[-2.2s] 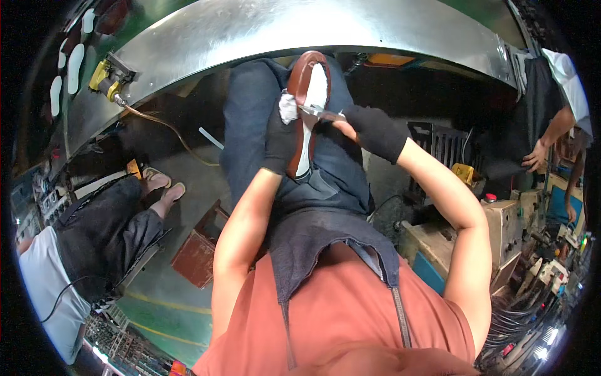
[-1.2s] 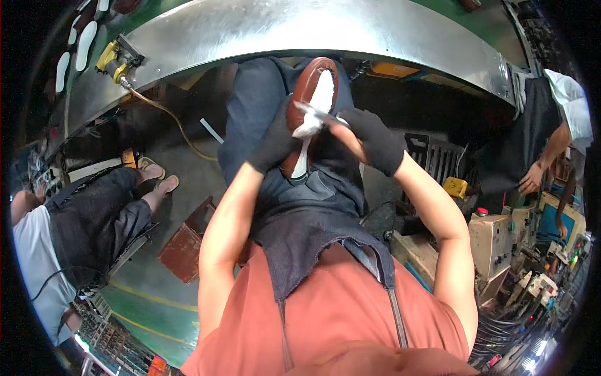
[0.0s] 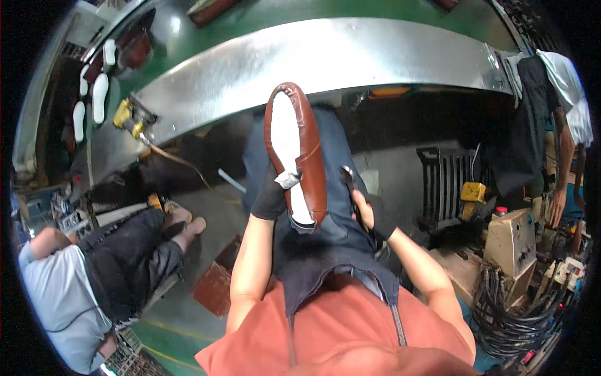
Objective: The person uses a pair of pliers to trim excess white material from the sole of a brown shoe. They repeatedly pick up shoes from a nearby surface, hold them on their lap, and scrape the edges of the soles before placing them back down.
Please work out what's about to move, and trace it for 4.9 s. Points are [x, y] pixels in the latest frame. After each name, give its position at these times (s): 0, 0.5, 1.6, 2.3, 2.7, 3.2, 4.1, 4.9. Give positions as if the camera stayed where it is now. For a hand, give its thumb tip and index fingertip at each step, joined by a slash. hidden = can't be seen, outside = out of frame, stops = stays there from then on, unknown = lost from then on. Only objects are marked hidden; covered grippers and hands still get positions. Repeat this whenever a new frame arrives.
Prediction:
metal lasting pliers: [351, 188] [329, 147] [328, 141] [328, 183] [316, 165] [300, 165] [301, 179] hidden
brown shoe with white sole: [295, 155] outside outside outside outside hidden hidden hidden
brown shoe with white sole: [212, 9] [212, 9] [222, 8] [292, 166] [294, 163] [293, 165] [295, 171] [304, 214]
left hand: [295, 169]/[290, 145] [301, 41]/[302, 31] [218, 32]/[218, 27] [283, 124]/[288, 118] [282, 117]/[284, 111] [272, 126]/[295, 125] [264, 140]/[301, 144] [333, 234]/[292, 203]
right hand: [354, 191]/[352, 206] [332, 148]/[334, 167] [333, 146]/[332, 158] [338, 188]/[330, 209] [325, 169]/[311, 178] [306, 177]/[306, 187] [309, 197]/[314, 202] [344, 262]/[338, 243]

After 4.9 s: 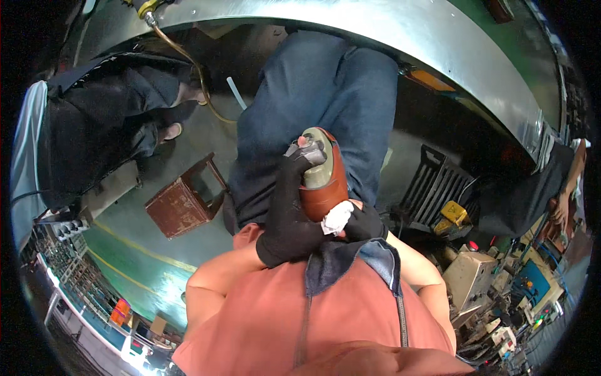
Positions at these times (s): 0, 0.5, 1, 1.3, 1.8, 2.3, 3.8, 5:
metal lasting pliers: hidden hidden hidden [363, 121] [366, 112] [372, 122] [392, 176] [367, 134]
brown shoe with white sole: [322, 174] [323, 175] [331, 177] [337, 99] [335, 122] [335, 115] [307, 131] [346, 95]
left hand: [348, 213]/[319, 158] [343, 201]/[313, 159] [338, 203]/[311, 143] [313, 95]/[312, 72] [322, 133]/[320, 107] [336, 102]/[325, 78] [264, 151]/[263, 106] [343, 117]/[323, 80]
right hand: [329, 236]/[331, 212] [343, 229]/[343, 207] [347, 205]/[341, 190] [365, 141]/[358, 152] [370, 118]/[377, 139] [377, 129]/[388, 147] [393, 187]/[391, 192] [379, 148]/[399, 148]

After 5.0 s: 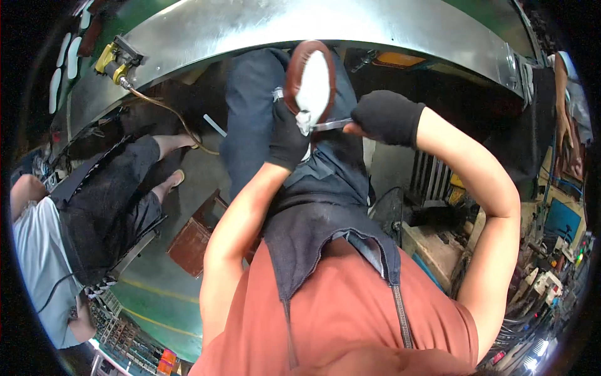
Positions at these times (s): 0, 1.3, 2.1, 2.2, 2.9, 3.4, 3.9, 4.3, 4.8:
metal lasting pliers: [333, 124] [337, 114] [316, 167] [337, 125] [339, 113] [337, 104] [349, 110] [484, 263] [430, 334]
brown shoe with white sole: [309, 97] [323, 112] [320, 109] [318, 113] outside outside stops
brown shoe with white sole: hidden hidden hidden hidden outside outside outside [259, 137] [285, 141]
left hand: [313, 117]/[284, 91] [334, 119]/[327, 90] [322, 141]/[307, 93] [326, 144]/[305, 90] outside outside outside [235, 114]/[225, 90] [308, 73]/[313, 64]
right hand: [347, 133]/[369, 127] [349, 125]/[358, 120] [330, 170]/[342, 151] [345, 139]/[359, 137] [345, 111]/[335, 119] [339, 107]/[331, 124] [358, 114]/[340, 126] [514, 297]/[513, 298] [514, 359]/outside

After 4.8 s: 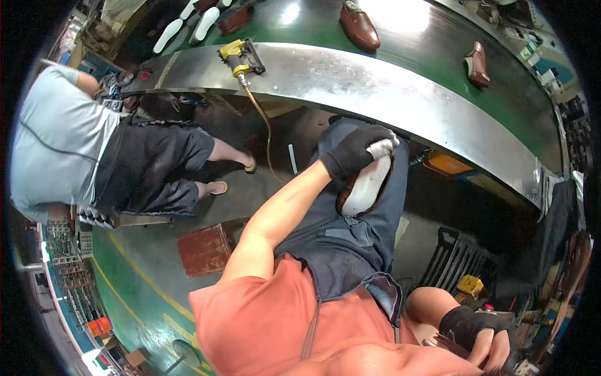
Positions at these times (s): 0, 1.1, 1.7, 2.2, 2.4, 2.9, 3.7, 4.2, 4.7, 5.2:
metal lasting pliers: [436, 343] [364, 198] [361, 278] [394, 185] [397, 177] [389, 183] [381, 212] [385, 199] [388, 190] [390, 189]
brown shoe with white sole: [364, 183] [371, 172] [360, 203] [371, 172] [372, 180] [377, 180] [365, 186] [373, 180] [373, 176] [369, 176]
left hand: [391, 147]/[393, 143] [361, 149]/[373, 159] [346, 195]/[362, 185] [364, 165]/[370, 164] [369, 175]/[367, 165] [365, 180]/[365, 169] [343, 213]/[343, 201] [361, 207]/[361, 199] [364, 207]/[355, 192] [348, 213]/[344, 187]
right hand: [511, 369]/outside [359, 210]/[355, 209] [359, 271]/[362, 259] [389, 202]/[380, 214] [402, 179]/[389, 196] [394, 195]/[404, 201] [385, 220]/[386, 230] [387, 210]/[388, 218] [390, 205]/[390, 213] [389, 204]/[388, 217]

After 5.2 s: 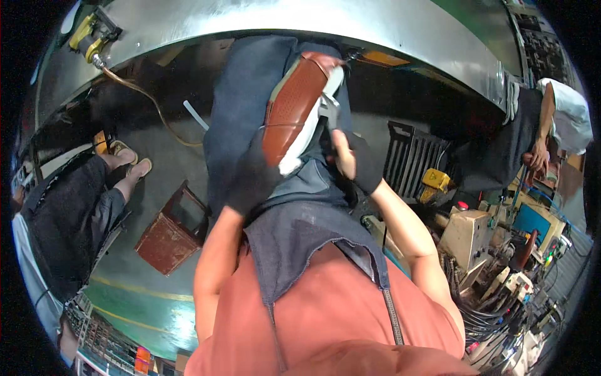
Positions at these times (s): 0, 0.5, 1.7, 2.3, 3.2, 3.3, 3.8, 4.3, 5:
metal lasting pliers: [332, 115] [351, 130] [348, 134] [352, 125] [331, 124] [332, 111] [335, 96] [324, 100] [330, 94]
brown shoe with white sole: [300, 111] [303, 98] [301, 102] [296, 102] outside outside outside stops
brown shoe with white sole: hidden hidden hidden hidden outside outside outside outside [299, 120]
left hand: [286, 164]/[269, 132] [292, 124]/[279, 96] [302, 99]/[296, 87] [294, 97]/[294, 80] outside outside outside outside [290, 122]/[278, 74]
right hand: [336, 136]/[337, 149] [361, 148]/[357, 156] [361, 152]/[371, 150] [363, 144]/[368, 148] [333, 125]/[321, 142] [334, 112]/[323, 128] [334, 97]/[322, 118] [328, 105]/[318, 124] [345, 112]/[321, 122]

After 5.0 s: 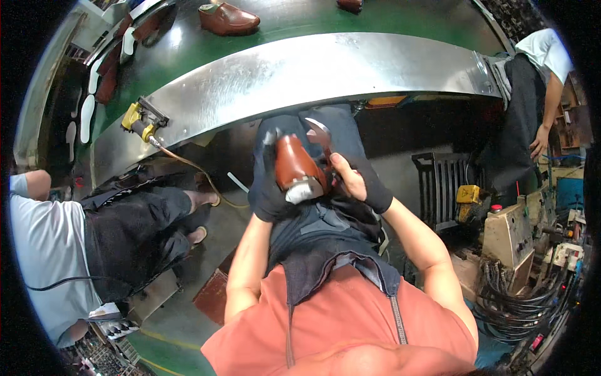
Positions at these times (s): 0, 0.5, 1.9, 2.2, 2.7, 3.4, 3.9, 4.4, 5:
metal lasting pliers: [324, 146] [320, 166] [337, 251] [351, 247] [356, 245] [349, 201] [337, 148] [338, 166] [340, 162]
brown shoe with white sole: [298, 167] [304, 157] [307, 188] [305, 190] [304, 199] [305, 183] [317, 171] [323, 166] [321, 173]
left hand: [301, 173]/[286, 141] [286, 111]/[304, 120] [296, 195]/[293, 172] [311, 190]/[310, 169] [301, 188]/[310, 179] [288, 177]/[298, 164] [303, 160]/[294, 147] [329, 182]/[314, 161] [311, 157]/[307, 151]
right hand: [335, 155]/[326, 169] [329, 170]/[316, 186] [339, 255]/[337, 241] [347, 247]/[343, 237] [353, 247]/[346, 237] [346, 215]/[343, 214] [343, 140]/[334, 164] [344, 169]/[338, 177] [351, 168]/[359, 161]

